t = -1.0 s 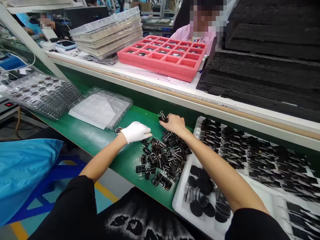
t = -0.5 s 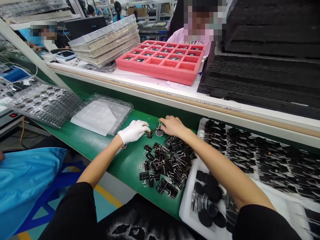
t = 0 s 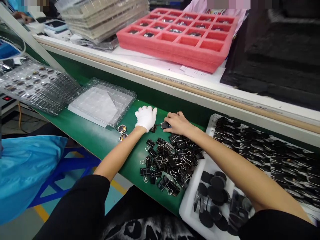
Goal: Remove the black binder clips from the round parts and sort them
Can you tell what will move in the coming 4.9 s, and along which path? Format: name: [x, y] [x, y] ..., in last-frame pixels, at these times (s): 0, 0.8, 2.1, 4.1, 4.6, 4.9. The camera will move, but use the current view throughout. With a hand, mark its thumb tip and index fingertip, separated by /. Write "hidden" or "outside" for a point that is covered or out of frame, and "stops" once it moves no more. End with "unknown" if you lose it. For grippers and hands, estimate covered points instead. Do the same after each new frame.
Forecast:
round metal part with black disc: [165, 125] [155, 128] [156, 123] hidden hidden hidden
black binder clip: [153, 128] [153, 128] [152, 121] hidden hidden hidden
round metal part with orange inside: [123, 137] [123, 137] [123, 137] hidden [124, 139] [142, 140]
black round disc: hidden hidden hidden outside [243, 223] [232, 199]
left hand: [155, 109]/[151, 111] [151, 110]/[148, 112] [149, 104]/[157, 108] [157, 143]/[163, 126] [130, 144]/[122, 137] [144, 142]/[140, 134]
right hand: [164, 130]/[166, 123] [156, 131]/[159, 125] [158, 122]/[159, 121] outside/[245, 238] unknown

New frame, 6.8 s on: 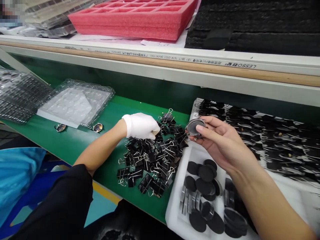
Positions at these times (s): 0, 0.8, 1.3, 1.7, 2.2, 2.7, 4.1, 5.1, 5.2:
round metal part with orange inside: [195, 129] [190, 140] [202, 127] [205, 121] [157, 112] [149, 111] [145, 119] [135, 122] [137, 125]
black round disc: [195, 127] [190, 138] [202, 125] [205, 119] [156, 111] [149, 111] [145, 119] [135, 122] [137, 124]
black binder clip: hidden hidden [178, 128] [170, 107] [135, 117] [139, 119] [139, 119] [130, 124] [132, 126]
left hand: [152, 136]/[148, 137] [180, 139]/[158, 134] [175, 133]/[154, 130] [166, 111]/[155, 121] [139, 94]/[131, 107] [141, 98]/[138, 102] [130, 94]/[136, 102] [129, 123]/[125, 128] [130, 124]/[126, 130]
right hand: [197, 126]/[199, 122] [187, 144]/[186, 137] [202, 125]/[201, 120] [204, 117]/[206, 116] [156, 110]/[153, 105] [150, 118]/[146, 110] [150, 118]/[150, 115] [145, 101]/[148, 104] [147, 101]/[150, 103]

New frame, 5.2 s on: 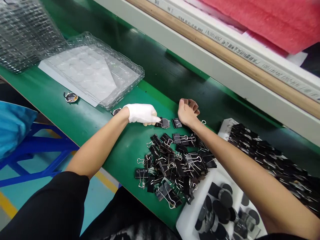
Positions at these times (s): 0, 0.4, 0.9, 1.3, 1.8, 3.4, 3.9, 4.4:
round metal part with orange inside: [166, 124] [171, 123] [172, 124] [174, 119] [196, 144] hidden hidden hidden
black round disc: [166, 123] [171, 123] [172, 123] [174, 118] [196, 143] hidden hidden hidden
black binder clip: [159, 123] [166, 123] [168, 123] [168, 119] [187, 139] hidden hidden hidden
black binder clip: [177, 123] [177, 123] [178, 123] [181, 118] [208, 148] hidden hidden hidden
round metal part with orange inside: [117, 112] [117, 112] [117, 112] [117, 112] [117, 112] [117, 112] [124, 121] [200, 133]
left hand: [160, 121]/[152, 125] [165, 121]/[157, 126] [167, 123]/[159, 129] [169, 117]/[161, 122] [194, 133]/[179, 136] [149, 122]/[149, 118] [130, 124]/[124, 117] [202, 145]/[195, 127]
right hand: [181, 99]/[178, 101] [183, 100]/[180, 103] [184, 99]/[181, 103] [191, 92]/[177, 100] [204, 151]/[197, 145] unknown

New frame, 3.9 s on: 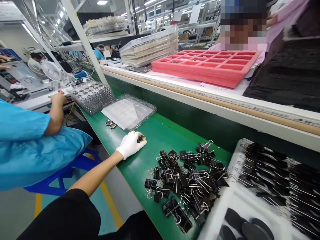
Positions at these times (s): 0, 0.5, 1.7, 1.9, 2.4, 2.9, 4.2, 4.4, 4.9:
round metal part with orange inside: [142, 139] [190, 141] [173, 136] [172, 134] [170, 135] [170, 137] [171, 140] [169, 140] [171, 134]
black binder clip: hidden hidden [185, 154] [182, 145] [178, 137] [179, 140] [174, 134] [169, 135] [166, 132]
black binder clip: hidden hidden hidden hidden hidden hidden [194, 155] [192, 152] [178, 137]
left hand: [146, 141]/[142, 137] [193, 150]/[187, 137] [176, 141]/[175, 134] [175, 141]/[170, 132] [171, 139]/[170, 132] [171, 141]/[169, 134] [172, 147]/[177, 135] [166, 145]/[174, 132] [166, 138]/[165, 129]

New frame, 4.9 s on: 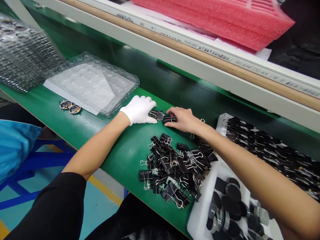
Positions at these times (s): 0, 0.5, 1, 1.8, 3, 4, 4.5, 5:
round metal part with orange inside: [160, 116] [161, 116] [161, 115] [160, 116] [164, 118] [193, 134] outside outside
black round disc: [160, 115] [161, 115] [161, 115] [160, 115] [164, 118] [193, 133] outside outside
black binder clip: [154, 114] [155, 115] [156, 114] [154, 114] [158, 117] [185, 133] outside [309, 223]
black binder clip: [169, 119] [171, 121] [177, 126] [177, 126] [170, 120] [202, 136] outside outside
left hand: [155, 121]/[152, 110] [158, 120]/[153, 113] [158, 120]/[153, 112] [156, 120]/[154, 112] [160, 123]/[158, 115] [183, 129]/[168, 133] [177, 116]/[186, 111] [176, 113]/[182, 111]
right hand: [166, 124]/[167, 115] [176, 128]/[178, 120] [184, 139]/[194, 133] [168, 108]/[169, 105] [179, 101]/[177, 104] [191, 140]/[196, 137] outside outside

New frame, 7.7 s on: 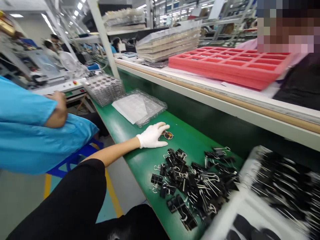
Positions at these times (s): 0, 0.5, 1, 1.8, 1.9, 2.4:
round metal part with orange inside: [169, 135] [191, 138] [187, 137] stops
black round disc: hidden hidden [205, 144] [189, 141] stops
left hand: [166, 143]/[169, 128] [190, 146]/[189, 138] [190, 148]/[191, 139] stops

